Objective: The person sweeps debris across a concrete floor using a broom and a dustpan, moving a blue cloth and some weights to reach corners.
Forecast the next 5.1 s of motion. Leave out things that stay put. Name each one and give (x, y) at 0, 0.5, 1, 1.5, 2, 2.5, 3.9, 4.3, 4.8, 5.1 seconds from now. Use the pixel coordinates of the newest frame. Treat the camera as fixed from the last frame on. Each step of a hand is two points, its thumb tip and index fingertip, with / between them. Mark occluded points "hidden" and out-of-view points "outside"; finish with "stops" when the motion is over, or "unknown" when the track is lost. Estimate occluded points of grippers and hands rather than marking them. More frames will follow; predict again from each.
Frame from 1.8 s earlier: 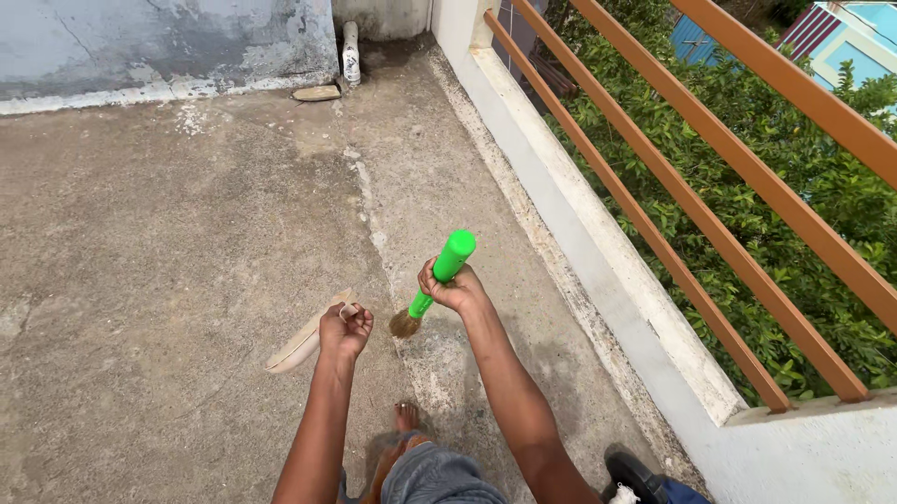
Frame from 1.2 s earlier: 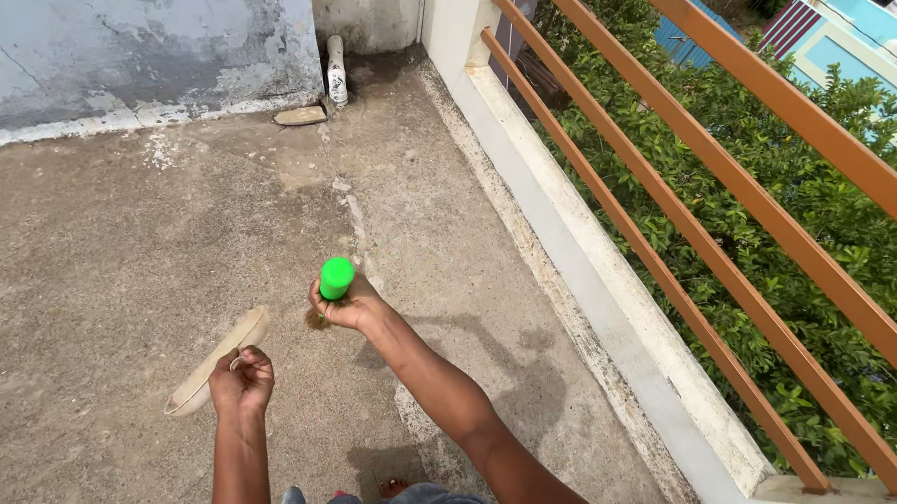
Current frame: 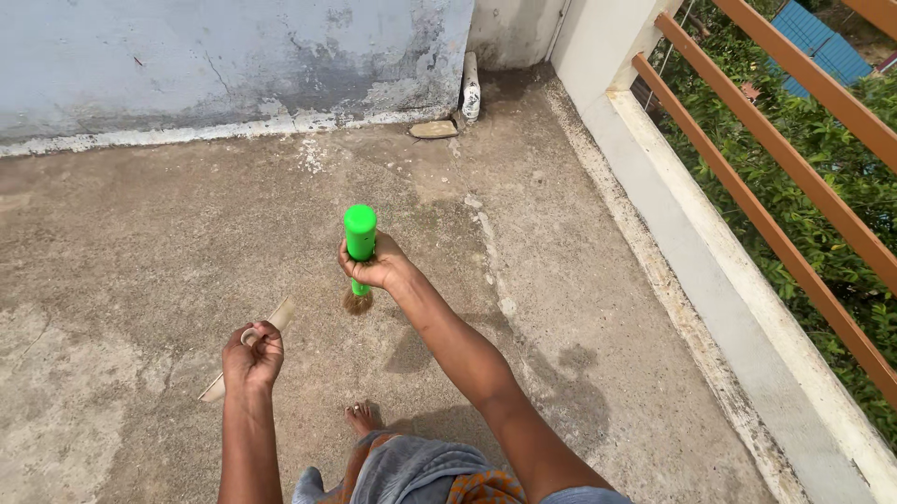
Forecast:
grass broom with green handle: (360, 259) (239, 212) (124, 188) outside outside outside outside outside outside outside
beige dustpan: (252, 347) (132, 298) (25, 330) outside outside outside outside outside outside outside
left hand: (245, 327)/(253, 324) (124, 291)/(134, 287) (31, 289)/(36, 287) outside outside outside outside outside outside outside
right hand: (357, 229)/(345, 241) (232, 181)/(223, 194) (114, 156)/(112, 170) outside outside outside outside outside outside outside

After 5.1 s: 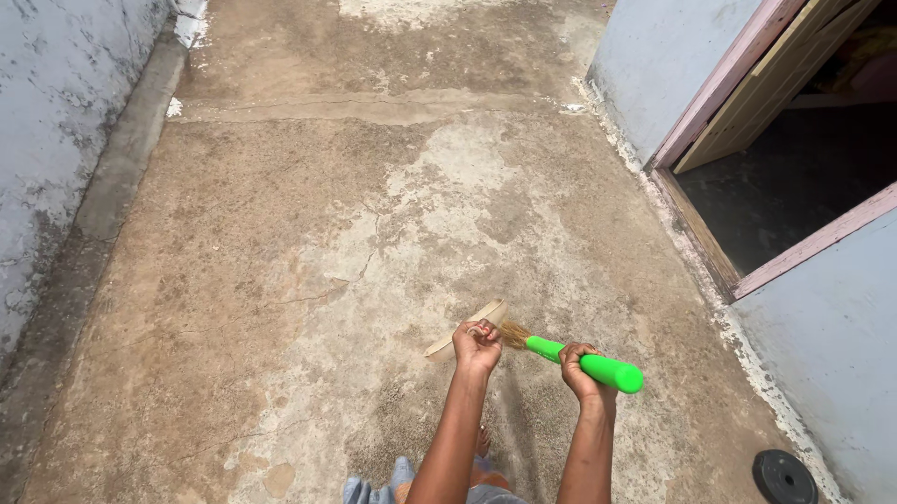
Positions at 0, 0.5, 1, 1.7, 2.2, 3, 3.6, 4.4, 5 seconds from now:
grass broom with green handle: (558, 353) (585, 239) (535, 168) (480, 91) (437, 36) outside outside outside outside
beige dustpan: (467, 328) (490, 207) (486, 154) (417, 83) (366, 16) outside outside outside outside
left hand: (474, 321)/(475, 326) (502, 215)/(500, 214) (486, 151)/(485, 155) (422, 84)/(422, 87) (377, 22)/(376, 23) outside outside outside outside
right hand: (595, 351)/(597, 351) (606, 233)/(593, 229) (564, 149)/(548, 154) (501, 78)/(497, 79) (451, 30)/(449, 29) outside outside outside outside

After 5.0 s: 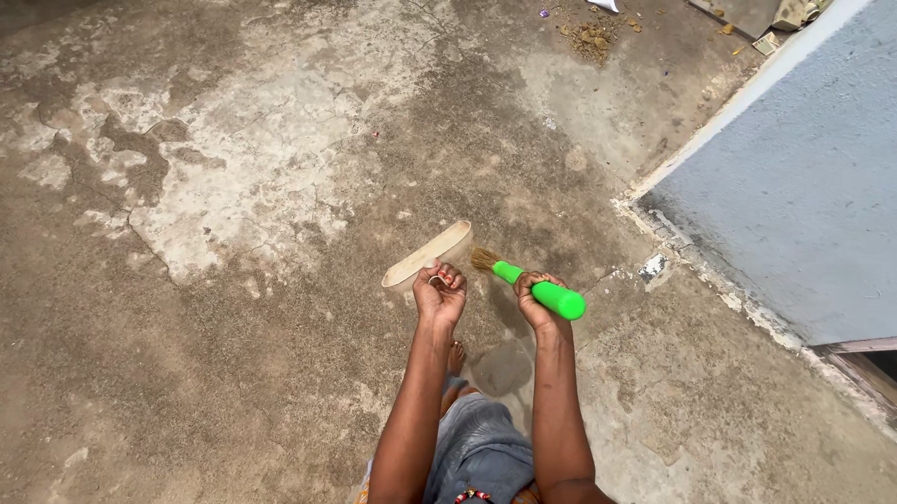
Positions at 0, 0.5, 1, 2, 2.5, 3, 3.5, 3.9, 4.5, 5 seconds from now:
grass broom with green handle: (521, 280) (514, 156) (424, 75) (480, 44) (467, 11) outside outside outside outside outside
beige dustpan: (428, 255) (425, 148) (381, 32) outside outside outside outside outside outside outside
left hand: (436, 266)/(435, 268) (433, 156)/(432, 157) (364, 45)/(366, 48) outside outside outside outside outside outside outside
right hand: (549, 279)/(545, 280) (531, 159)/(523, 156) (426, 81)/(422, 85) (501, 68)/(497, 58) (492, 42)/(493, 32) outside outside outside outside outside

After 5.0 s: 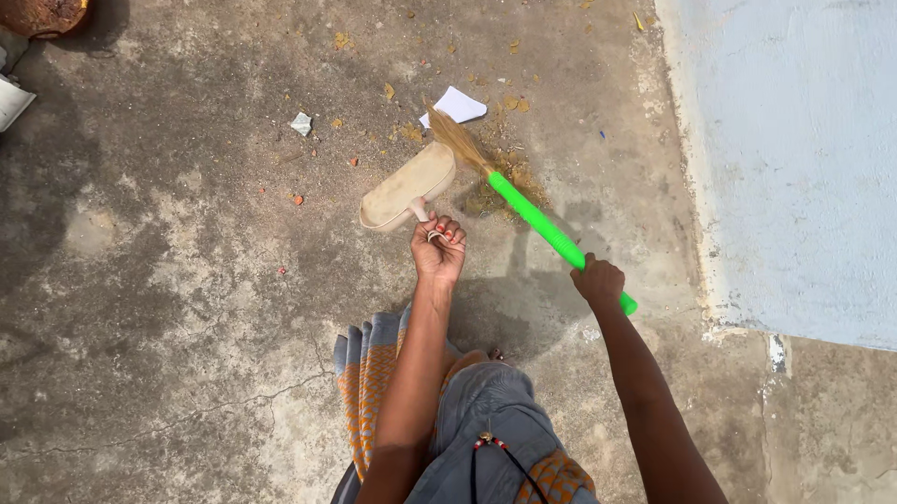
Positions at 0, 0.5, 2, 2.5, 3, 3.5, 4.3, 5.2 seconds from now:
grass broom with green handle: (521, 206) (614, 326) (570, 329) (474, 221) (600, 257) (514, 209) (558, 269) (490, 191)
beige dustpan: (408, 188) (469, 190) (434, 189) (427, 199) (461, 155) (454, 117) (456, 109) (437, 103)
white paper scrap: (458, 106) (458, 106) (458, 106) (458, 106) (458, 106) (458, 106) (458, 106) (450, 42)
pile of dry leaf debris: (507, 182) (507, 182) (507, 182) (519, 156) (522, 145) (536, 136) (509, 102) (500, 94)
small purple wrapper: (421, 186) (421, 186) (421, 186) (421, 186) (421, 186) (421, 186) (421, 186) (440, 80)
left hand: (432, 220)/(431, 216) (474, 210)/(475, 208) (431, 208)/(434, 206) (420, 217)/(428, 209) (468, 169)/(466, 171) (454, 132)/(459, 128) (456, 127)/(454, 130) (431, 121)/(429, 123)
right hand: (575, 270)/(590, 264) (588, 384)/(597, 388) (539, 335)/(539, 338) (469, 285)/(475, 269) (560, 280)/(562, 282) (472, 216)/(473, 222) (512, 303)/(519, 309) (455, 269)/(470, 269)

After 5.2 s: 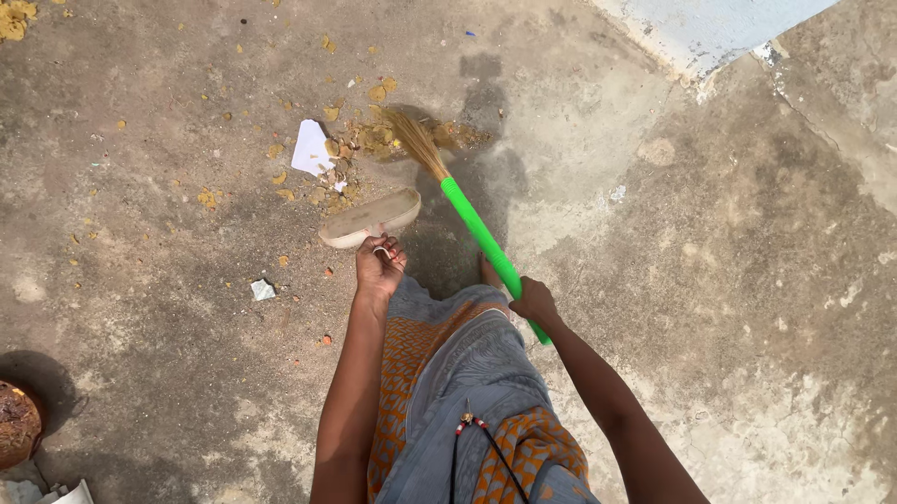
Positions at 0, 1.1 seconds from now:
right hand: (513, 304)/(521, 289) (504, 304)/(509, 272)

